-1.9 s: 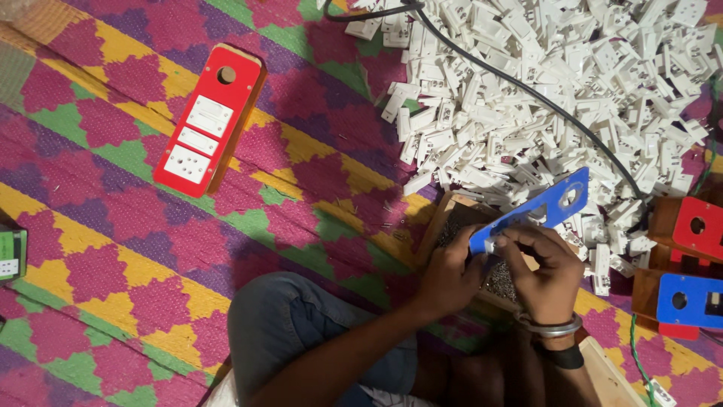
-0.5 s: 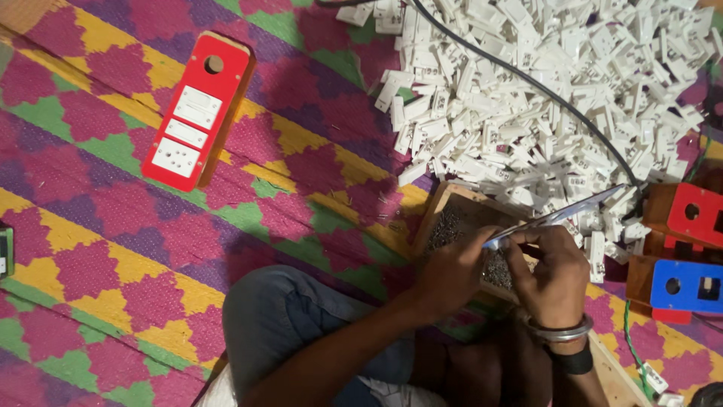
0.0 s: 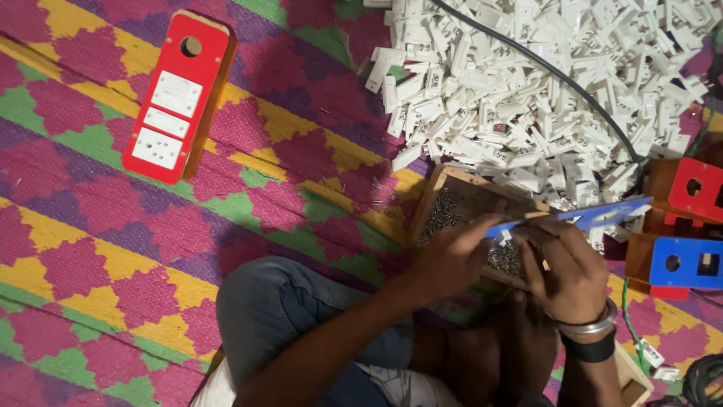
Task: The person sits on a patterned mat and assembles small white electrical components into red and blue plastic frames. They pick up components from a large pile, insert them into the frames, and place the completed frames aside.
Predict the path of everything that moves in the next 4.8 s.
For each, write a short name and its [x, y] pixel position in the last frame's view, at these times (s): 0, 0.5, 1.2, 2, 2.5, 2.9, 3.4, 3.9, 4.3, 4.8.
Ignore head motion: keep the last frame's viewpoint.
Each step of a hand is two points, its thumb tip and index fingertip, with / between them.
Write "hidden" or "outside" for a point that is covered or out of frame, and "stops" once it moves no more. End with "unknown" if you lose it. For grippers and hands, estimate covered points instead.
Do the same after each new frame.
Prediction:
blue plastic faceplate with white socket: [568, 218] [559, 198] [561, 243] [506, 143] [493, 141] [497, 136] [503, 128] [514, 142] [520, 152] [528, 168]
left hand: [485, 248]/[501, 215] [478, 244]/[497, 211] [481, 260]/[508, 231] [443, 186]/[445, 164] [436, 180]/[438, 156] [437, 179]/[436, 153] [445, 182]/[440, 154] [460, 192]/[456, 168] [467, 199]/[460, 171] [476, 211]/[477, 185]
right hand: [521, 240]/[524, 229] [507, 231]/[522, 228] [541, 273]/[527, 254] [537, 278]/[533, 263] [518, 296]/[540, 282] [515, 304]/[520, 284] [502, 251]/[518, 221] [496, 258]/[500, 242] [496, 258]/[499, 250] [520, 241]/[518, 234]

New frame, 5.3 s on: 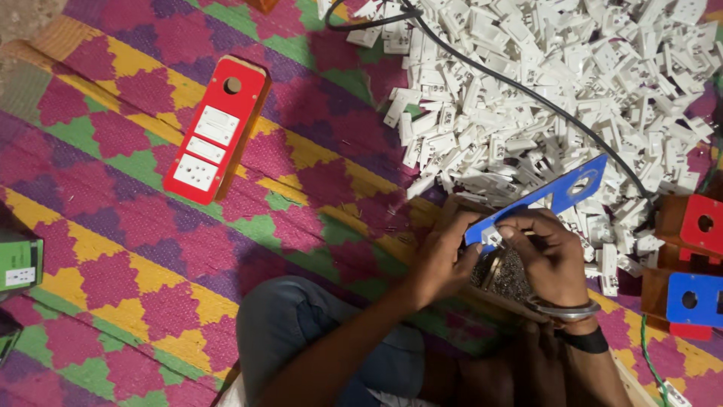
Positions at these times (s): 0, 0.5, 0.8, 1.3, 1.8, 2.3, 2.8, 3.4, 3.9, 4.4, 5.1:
blue plastic faceplate with white socket: [537, 202] [535, 204] [530, 208] [553, 220] [526, 227] [569, 219] [565, 213] [538, 222] [543, 226] stops
left hand: [481, 243]/[484, 218] [481, 248]/[484, 224] [484, 248]/[485, 224] [508, 256]/[513, 243] [496, 257]/[505, 246] [510, 269]/[527, 256] [474, 239]/[483, 230] [480, 242]/[484, 227] [486, 247]/[491, 232] [489, 249]/[496, 236] [488, 251]/[496, 235]
right hand: [505, 232]/[504, 226] [503, 230]/[503, 226] [510, 230]/[506, 222] [531, 246]/[515, 229] [523, 247]/[505, 234] [540, 245]/[522, 228] [515, 294]/[515, 276] [546, 265]/[544, 258] [521, 251]/[524, 240] [525, 252]/[524, 242] [511, 249]/[511, 238]

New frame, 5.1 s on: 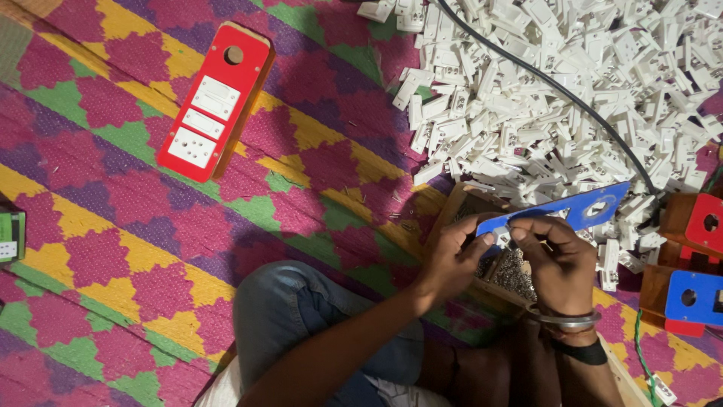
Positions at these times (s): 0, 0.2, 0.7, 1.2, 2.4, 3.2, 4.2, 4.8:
blue plastic faceplate with white socket: [554, 211] [552, 212] [550, 211] [543, 207] [547, 213] [539, 208] [540, 206] [557, 222]
left hand: [494, 236]/[503, 220] [493, 235]/[503, 222] [492, 236]/[503, 224] [490, 236]/[500, 221] [488, 240]/[497, 224] [485, 236]/[493, 218] [491, 237]/[496, 221] [493, 255]/[508, 239]

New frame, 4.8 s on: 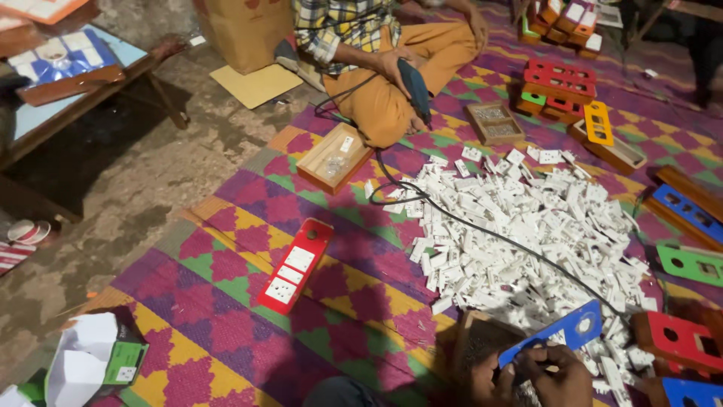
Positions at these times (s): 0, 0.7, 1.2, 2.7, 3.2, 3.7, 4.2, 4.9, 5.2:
blue plastic faceplate with white socket: [551, 335] [566, 349] [558, 345] [551, 337] [551, 337] [550, 346] stops
right hand: [524, 358]/[527, 354] [543, 365]/[542, 361] [533, 363]/[531, 358] [526, 358]/[529, 353] [528, 359]/[532, 354] [532, 360]/[530, 360] [527, 355]/[528, 358] stops

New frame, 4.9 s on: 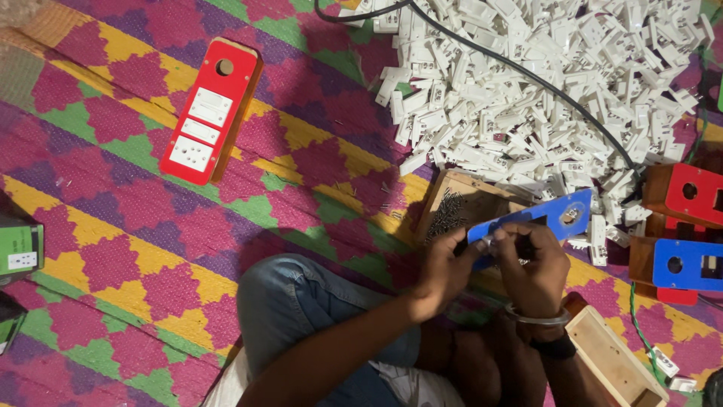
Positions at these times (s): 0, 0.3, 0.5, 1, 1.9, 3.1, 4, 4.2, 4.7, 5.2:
blue plastic faceplate with white socket: [530, 225] [533, 222] [532, 224] [532, 223] [526, 239] [526, 242] [503, 180] [504, 184] [514, 196] [530, 208]
left hand: [484, 243]/[490, 235] [485, 244]/[493, 229] [486, 244]/[493, 229] [484, 244]/[491, 228] [481, 249]/[489, 248] [479, 250]/[485, 248] [453, 206]/[456, 195] [455, 207]/[461, 203] [466, 215]/[469, 205] [477, 229]/[484, 215]
right hand: [504, 234]/[507, 230] [506, 228]/[508, 233] [509, 229]/[508, 232] [505, 233]/[504, 233] [495, 238]/[497, 236] [500, 242]/[499, 238] [502, 255]/[509, 231] [493, 260]/[492, 245] [517, 247]/[520, 241] [504, 226]/[502, 223]

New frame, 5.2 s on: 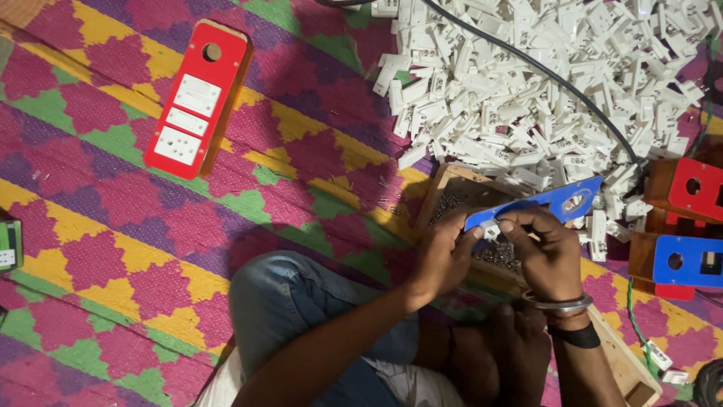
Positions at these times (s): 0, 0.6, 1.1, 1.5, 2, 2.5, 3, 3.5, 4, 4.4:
blue plastic faceplate with white socket: [533, 207] [531, 204] [536, 207] [531, 202] [560, 208] [552, 197] [528, 195] [541, 204] [540, 205] [534, 203]
left hand: [478, 229]/[486, 214] [478, 227]/[486, 212] [480, 230]/[490, 215] [475, 228]/[485, 213] [511, 263]/[528, 244] [479, 225]/[492, 207] [470, 216]/[475, 203] [482, 228]/[489, 214] stops
right hand: [506, 226]/[504, 222] [499, 223]/[505, 221] [501, 217]/[509, 221] [496, 224]/[504, 222] [513, 232]/[500, 228] [511, 245]/[509, 241] [530, 248]/[537, 236] [508, 224]/[526, 221] [503, 225]/[519, 222] [497, 225]/[505, 219]

